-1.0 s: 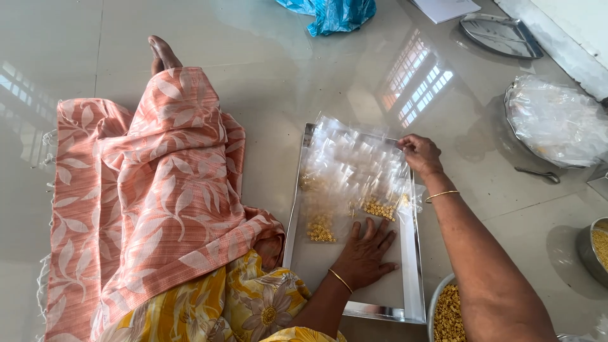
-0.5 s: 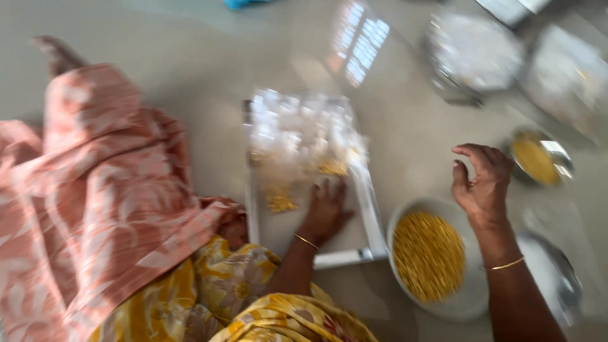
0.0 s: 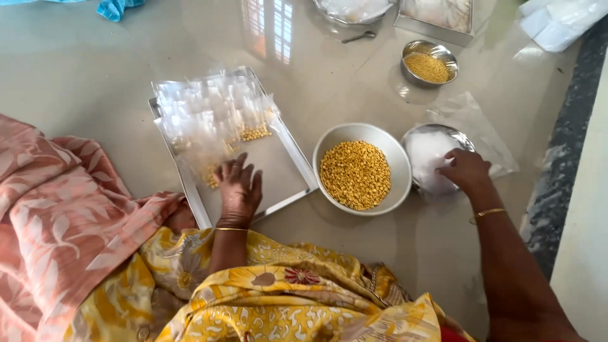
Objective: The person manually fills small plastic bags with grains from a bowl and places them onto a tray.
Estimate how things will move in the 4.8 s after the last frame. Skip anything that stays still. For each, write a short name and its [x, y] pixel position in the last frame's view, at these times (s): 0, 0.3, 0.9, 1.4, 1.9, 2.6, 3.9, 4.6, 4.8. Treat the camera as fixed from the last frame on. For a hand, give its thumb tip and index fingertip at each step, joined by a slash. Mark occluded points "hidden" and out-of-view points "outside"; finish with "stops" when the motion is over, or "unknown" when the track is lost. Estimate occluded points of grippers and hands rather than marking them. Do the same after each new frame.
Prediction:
small clear plastic bag: hidden [452, 149] [276, 191] [244, 237] [234, 236] [268, 253] hidden hidden hidden
pinch of yellow grains: hidden hidden hidden hidden hidden hidden hidden [329, 199] [294, 227]
left hand: [259, 174]/[254, 168] [245, 186]/[243, 182] [264, 240]/[262, 234] [228, 241]/[233, 246] [219, 241]/[228, 245] [279, 258]/[252, 251] [257, 252]/[266, 246] [284, 248]/[267, 235] [285, 247]/[268, 235]
right hand: [438, 172]/[448, 159] [460, 148]/[461, 145] [290, 201]/[286, 194] [300, 225]/[301, 215] [254, 261]/[255, 248] [270, 233]/[268, 238] [334, 193]/[331, 186] [330, 190]/[325, 188] [301, 219]/[288, 222]

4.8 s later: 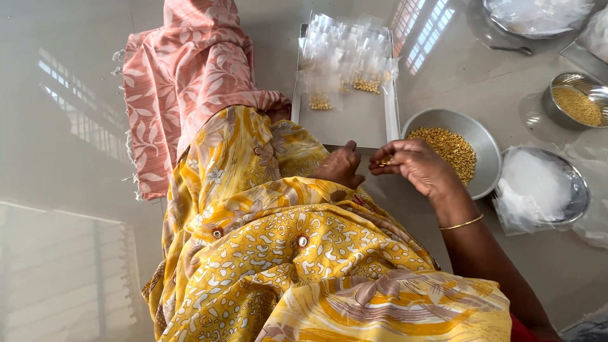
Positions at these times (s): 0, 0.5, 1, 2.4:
small clear plastic bag: hidden hidden [353, 165] [386, 87]
pinch of yellow grains: [384, 163] [365, 168] [348, 173] [379, 91]
left hand: [362, 181]/[353, 165] [358, 179]/[359, 166] [357, 145]/[343, 158] [346, 146]/[345, 142]
right hand: [393, 160]/[381, 157] [372, 162]/[358, 163] [367, 173]/[365, 156] [395, 92]/[394, 91]

